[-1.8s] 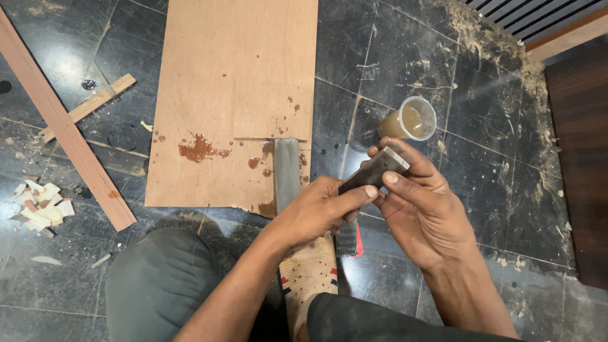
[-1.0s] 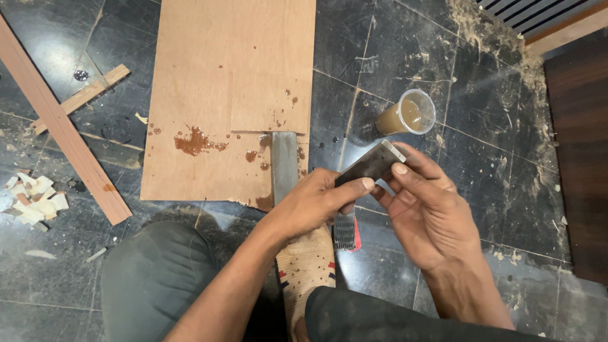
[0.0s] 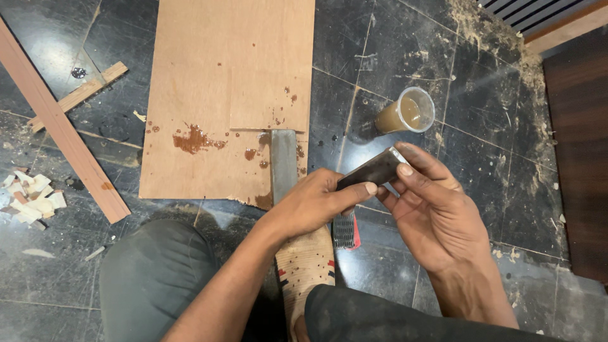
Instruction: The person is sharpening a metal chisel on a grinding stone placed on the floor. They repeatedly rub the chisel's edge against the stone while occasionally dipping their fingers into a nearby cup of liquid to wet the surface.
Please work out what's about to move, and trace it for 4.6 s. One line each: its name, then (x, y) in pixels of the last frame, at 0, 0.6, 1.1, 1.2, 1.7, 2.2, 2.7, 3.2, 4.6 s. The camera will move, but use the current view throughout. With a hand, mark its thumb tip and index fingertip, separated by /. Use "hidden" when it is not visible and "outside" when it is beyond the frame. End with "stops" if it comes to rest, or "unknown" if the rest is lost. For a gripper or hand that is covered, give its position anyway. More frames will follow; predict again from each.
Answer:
wide metal chisel with wooden handle: (351, 180) (346, 176) (325, 158) (320, 157) (299, 160) (281, 161) (284, 159) (284, 163) (293, 163)
left hand: (371, 190)/(339, 217) (368, 186)/(338, 213) (345, 165)/(323, 194) (342, 165)/(319, 193) (312, 169)/(306, 189) (293, 171)/(300, 189) (293, 171)/(301, 186) (290, 174)/(299, 181) (310, 178)/(314, 183)
right hand: (405, 169)/(400, 149) (407, 164)/(404, 149) (410, 116)/(408, 109) (407, 114)/(403, 109) (396, 104)/(394, 93) (294, 177)/(290, 127) (304, 162)/(301, 111) (313, 159)/(316, 114) (350, 128)/(330, 137)

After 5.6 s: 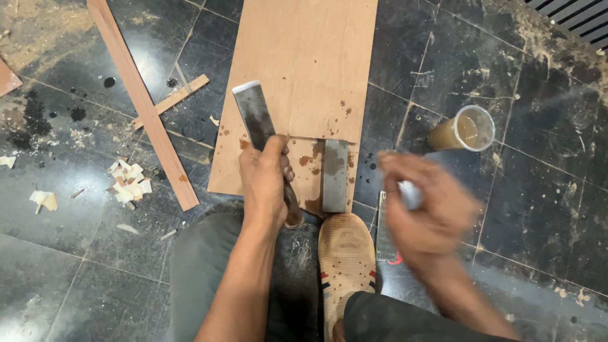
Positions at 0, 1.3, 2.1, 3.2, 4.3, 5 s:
wide metal chisel with wooden handle: (266, 143) (345, 169) (377, 182) (374, 193) (381, 224) (379, 189)
left hand: (283, 137)/(286, 152) (347, 146)/(363, 168) (376, 175)/(389, 154) (308, 145)/(315, 117) (343, 222)/(325, 184) (360, 231)/(323, 162)
right hand: (384, 169)/(380, 161) (369, 200)/(366, 159) (370, 201)/(366, 190) (367, 203)/(356, 174) (358, 216)/(336, 174) (352, 189)/(340, 158)

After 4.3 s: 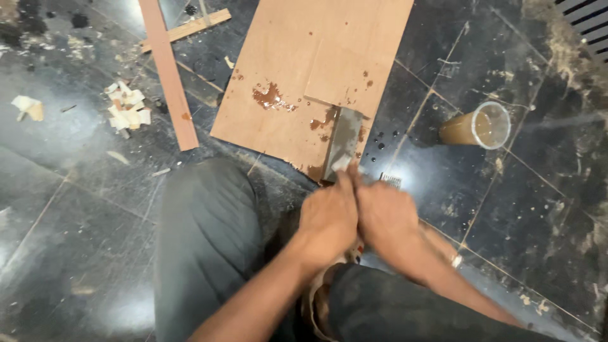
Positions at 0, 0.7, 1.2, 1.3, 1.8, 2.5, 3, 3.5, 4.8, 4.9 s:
wide metal chisel with wooden handle: (391, 213) (398, 177) (395, 212) (398, 181) (394, 159) (393, 171) (398, 174) (394, 222) (405, 185) (400, 148)
left hand: (351, 205)/(339, 163) (370, 216)/(345, 138) (370, 221)/(348, 143) (364, 201)/(346, 131) (356, 207)/(341, 130) (352, 210)/(340, 149) (353, 211)/(342, 151) (369, 236)/(340, 167) (351, 181)/(348, 142) (356, 180)/(343, 130)
right hand: (370, 201)/(355, 153) (369, 173)/(363, 138) (365, 183)/(360, 161) (364, 167)/(367, 163) (355, 167)/(356, 155) (353, 182)/(354, 164) (358, 183)/(359, 170) (363, 201)/(354, 164) (362, 175)/(360, 148) (364, 164)/(364, 134)

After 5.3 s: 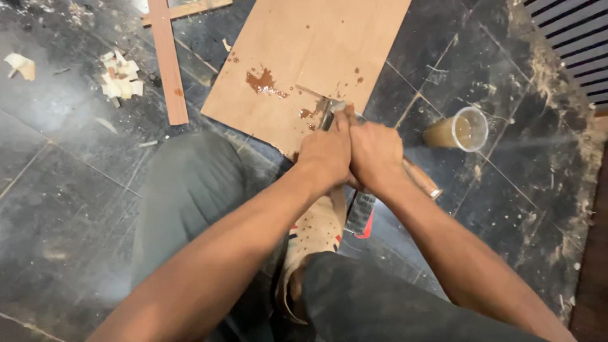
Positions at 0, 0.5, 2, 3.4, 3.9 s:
wide metal chisel with wooden handle: (386, 150) (367, 196) (374, 199) (380, 150) (382, 177)
left hand: (346, 186)/(332, 122) (331, 174)/(330, 134) (339, 198)/(332, 142) (337, 179)/(338, 131) (338, 192)/(337, 141)
right hand: (349, 155)/(353, 145) (347, 161)/(350, 150) (347, 186)/(345, 150) (349, 160)/(354, 160) (352, 183)/(352, 170)

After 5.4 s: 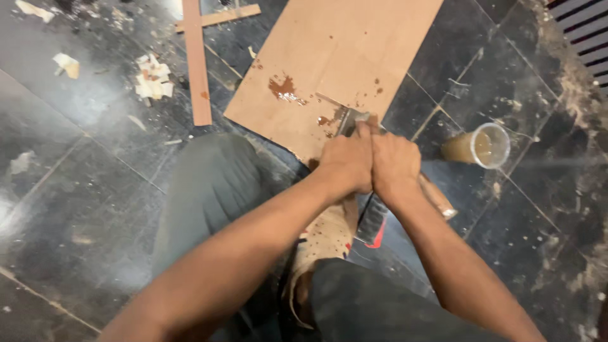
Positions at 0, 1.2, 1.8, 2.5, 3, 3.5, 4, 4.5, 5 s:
wide metal chisel with wooden handle: (403, 164) (431, 136) (435, 136) stops
left hand: (359, 188)/(356, 150) (407, 169)/(385, 172) (409, 163)/(390, 168) (408, 158)/(390, 163) (400, 159)/(388, 160) stops
right hand: (367, 165)/(369, 149) (495, 136)/(491, 109) (487, 131)/(498, 94) (513, 135)/(527, 90) (520, 134)/(532, 86) (525, 137)/(526, 98) (533, 129)/(532, 104) (532, 137)/(537, 113) (529, 138)/(541, 111)

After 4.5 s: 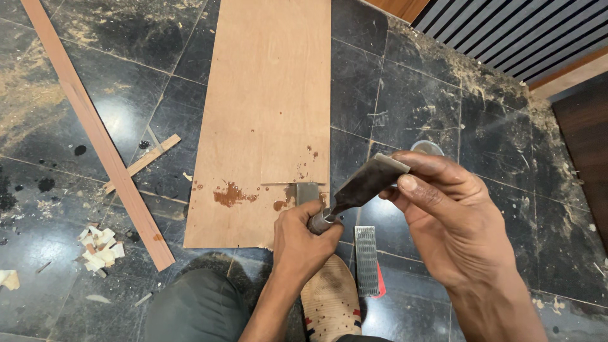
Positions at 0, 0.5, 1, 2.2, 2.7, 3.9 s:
wide metal chisel with wooden handle: (347, 198) (348, 198) (350, 199) (333, 189) (318, 182) (311, 173)
left hand: (333, 224)/(326, 228) (334, 224)/(326, 229) (337, 226)/(329, 229) (328, 215)/(321, 221) (317, 208)/(312, 208) (317, 206)/(314, 213)
right hand: (409, 184)/(401, 164) (408, 184)/(403, 160) (380, 170)/(379, 142) (426, 159)/(423, 148) (421, 162)/(417, 155) (424, 135)/(428, 133)

